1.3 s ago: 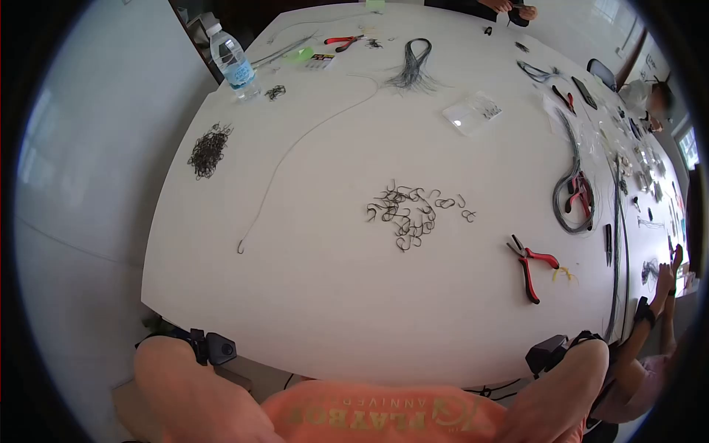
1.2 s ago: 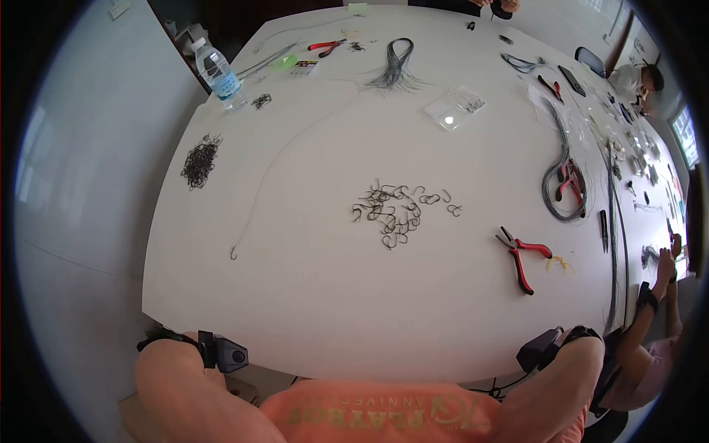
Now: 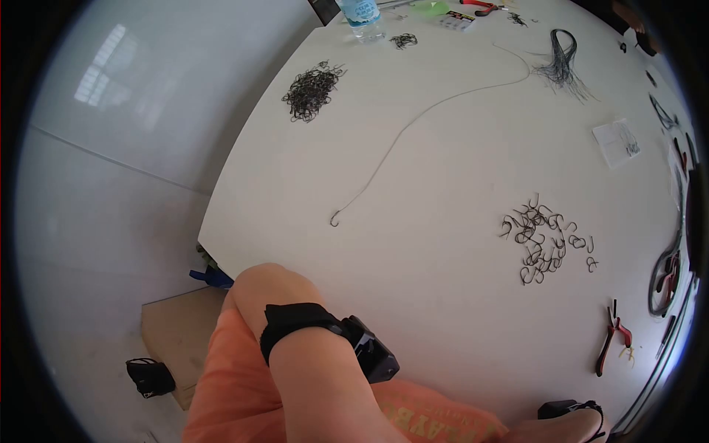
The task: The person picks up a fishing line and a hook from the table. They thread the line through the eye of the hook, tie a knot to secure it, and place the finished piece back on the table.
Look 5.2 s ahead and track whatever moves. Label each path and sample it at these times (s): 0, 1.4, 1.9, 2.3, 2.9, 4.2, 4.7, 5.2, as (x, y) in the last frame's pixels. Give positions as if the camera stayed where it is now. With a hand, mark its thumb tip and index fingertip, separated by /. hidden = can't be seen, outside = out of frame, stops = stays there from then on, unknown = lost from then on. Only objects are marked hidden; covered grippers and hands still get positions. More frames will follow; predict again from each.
thin grey fishing line: hidden hidden hidden hidden hidden (402, 316) (441, 319) (455, 335)
thin grey fishing line: hidden hidden hidden hidden hidden (509, 347) (563, 338) hidden
left hand: outside outside outside/(480, 440) outside/(489, 434) (470, 421)/(519, 404) (374, 307)/(381, 305) (409, 322)/(420, 314) (416, 358)/(431, 341)
right hand: outside (664, 317)/(668, 309) (657, 328)/(660, 326) (656, 328)/(659, 324) unknown

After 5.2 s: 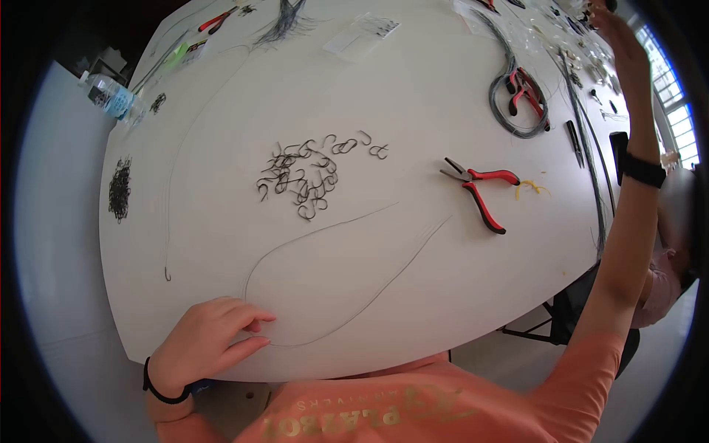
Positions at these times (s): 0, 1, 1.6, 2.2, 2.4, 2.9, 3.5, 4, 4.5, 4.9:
thin grey fishing line: (246, 305) (229, 297) stops
dark metal fishing hook: (378, 151) (378, 151) (378, 151) (378, 151) (378, 151) (377, 154) (368, 159) (343, 266) (334, 288) (338, 298)
left hand: (263, 340)/(263, 320) (242, 344)/(242, 314) (239, 353)/(237, 315) unknown
right hand: (609, 39)/(603, 17) (492, 184)/(489, 151) (452, 228)/(448, 213) unknown

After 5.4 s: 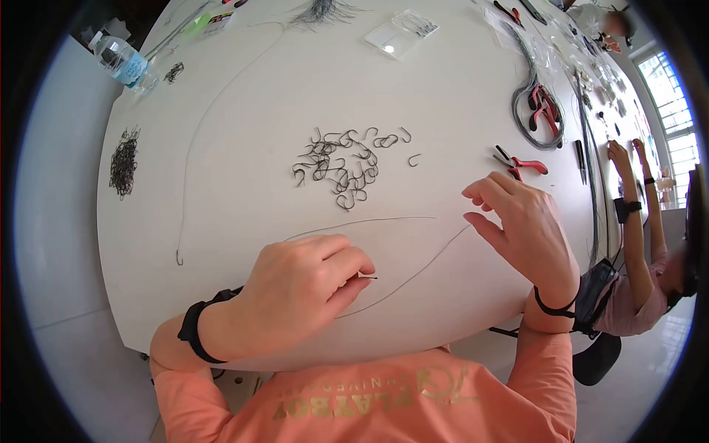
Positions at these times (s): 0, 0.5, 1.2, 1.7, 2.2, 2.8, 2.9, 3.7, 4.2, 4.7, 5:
thin grey fishing line: (294, 237) (325, 311) (262, 255) (326, 309) (318, 309) (261, 265) (261, 265) (327, 311) (332, 312) stops
dark metal fishing hook: (368, 277) (367, 260) (403, 257) (390, 248) (387, 246) (395, 263) (397, 263) (428, 204) stops
left hand: (356, 279)/(359, 274) (350, 260)/(355, 253) (389, 260)/(393, 247) (374, 251)/(384, 237) (369, 252)/(380, 222) (383, 269)/(400, 225) (382, 271)/(398, 228) (375, 267)/(390, 229) (378, 272)/(388, 249) (381, 276)/(391, 255) (378, 271)/(383, 261)
right hand: (473, 217)/(479, 200) (433, 229)/(440, 225) (427, 243)/(428, 238) (416, 248)/(426, 242) (419, 241)/(425, 234) (412, 264)/(418, 258) (418, 265)/(423, 257) (415, 253)/(427, 246) (414, 252)/(427, 244) (411, 256)/(426, 251) (416, 256)/(425, 253)

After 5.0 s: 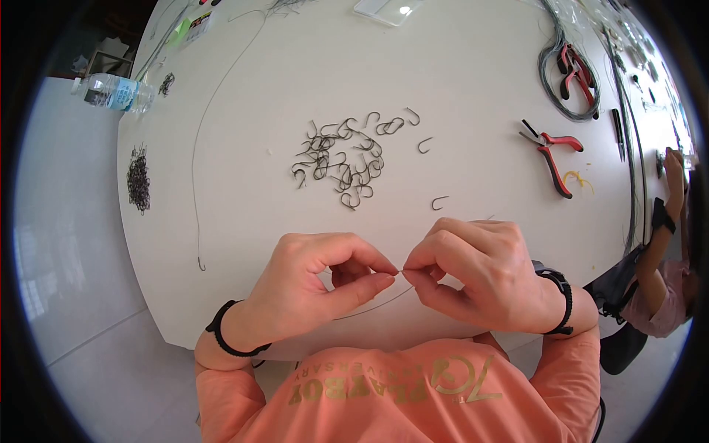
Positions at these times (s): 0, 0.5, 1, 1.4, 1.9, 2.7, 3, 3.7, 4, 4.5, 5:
thin grey fishing line: (341, 318) (321, 328) (323, 332) (318, 333) (306, 332) (309, 336) (320, 342) (305, 340) (305, 339) (297, 347) (274, 347)
dark metal fishing hook: (438, 203) (438, 203) (438, 203) (438, 203) (439, 202) (418, 240) (417, 241) (400, 253) (395, 263) (382, 267) (352, 287)
left hand: (379, 282)/(382, 275) (375, 277)/(377, 279) (380, 280)/(382, 278) (380, 298)/(379, 288) (363, 268)/(362, 263) (378, 278)/(372, 276) (388, 275)/(385, 270) (369, 245)/(365, 245) (379, 268)/(373, 266) (361, 283)/(357, 280) (332, 274)/(330, 267)
right hand: (421, 267)/(428, 267) (423, 272)/(430, 274) (417, 277)/(439, 274) (424, 279)/(449, 279) (461, 196)/(466, 190) (436, 256)/(431, 257) (428, 265)/(429, 262) (425, 251)/(415, 248) (421, 265)/(412, 260) (420, 267)/(413, 263) (380, 272)/(383, 262)

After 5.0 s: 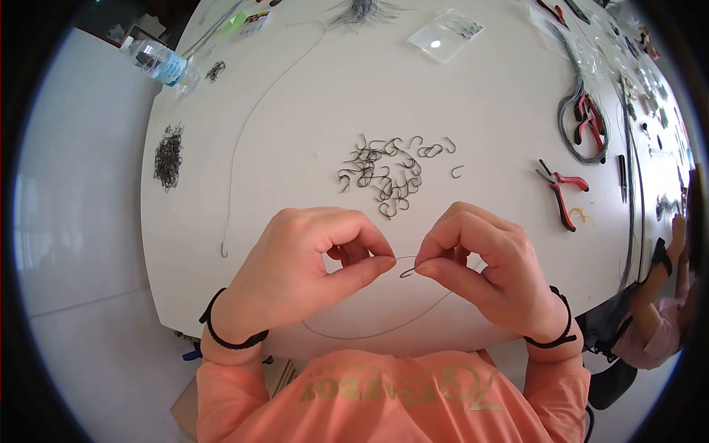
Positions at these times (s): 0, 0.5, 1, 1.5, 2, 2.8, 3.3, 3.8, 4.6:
thin grey fishing line: (312, 330) (330, 329) (324, 333) stops
left hand: (379, 266)/(379, 259) (385, 275)/(380, 267) (385, 275)/(386, 268) (392, 270)/(393, 265) (392, 252)/(393, 255) (393, 263)/(399, 268) (389, 267)/(397, 270) (386, 271)/(391, 271) (387, 271)/(386, 269)
right hand: (426, 265)/(430, 256) (425, 255)/(430, 249) (423, 266)/(431, 260) (422, 272)/(429, 261) (435, 261)/(460, 255) (422, 270)/(445, 268) (418, 273)/(446, 272) (417, 280)/(442, 272) (443, 271)/(454, 277)

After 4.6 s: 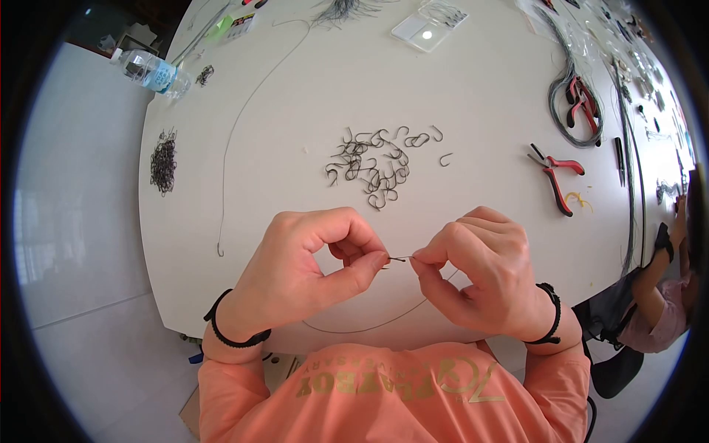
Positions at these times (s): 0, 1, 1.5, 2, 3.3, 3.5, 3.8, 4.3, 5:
thin grey fishing line: (311, 327) (317, 328) (315, 328) (315, 328) (317, 336) (318, 333) (324, 336) stops
dark metal fishing hook: (392, 260) (393, 269) (395, 264) (395, 264) (394, 265) (393, 268) (398, 276) (394, 271) (395, 270)
left hand: (372, 262)/(371, 260) (377, 255)/(386, 260) (378, 269)/(383, 265) (377, 265)/(375, 262) (376, 266)/(362, 269) (375, 267)/(361, 270) (377, 278)/(370, 280) stops
right hand: (430, 260)/(440, 265) (411, 267)/(423, 269) (420, 265)/(425, 271) (413, 261)/(423, 266) (372, 338)/(340, 280) (375, 341)/(350, 283) (370, 336)/(337, 267) (390, 305)/(381, 253) (417, 266)/(416, 262)

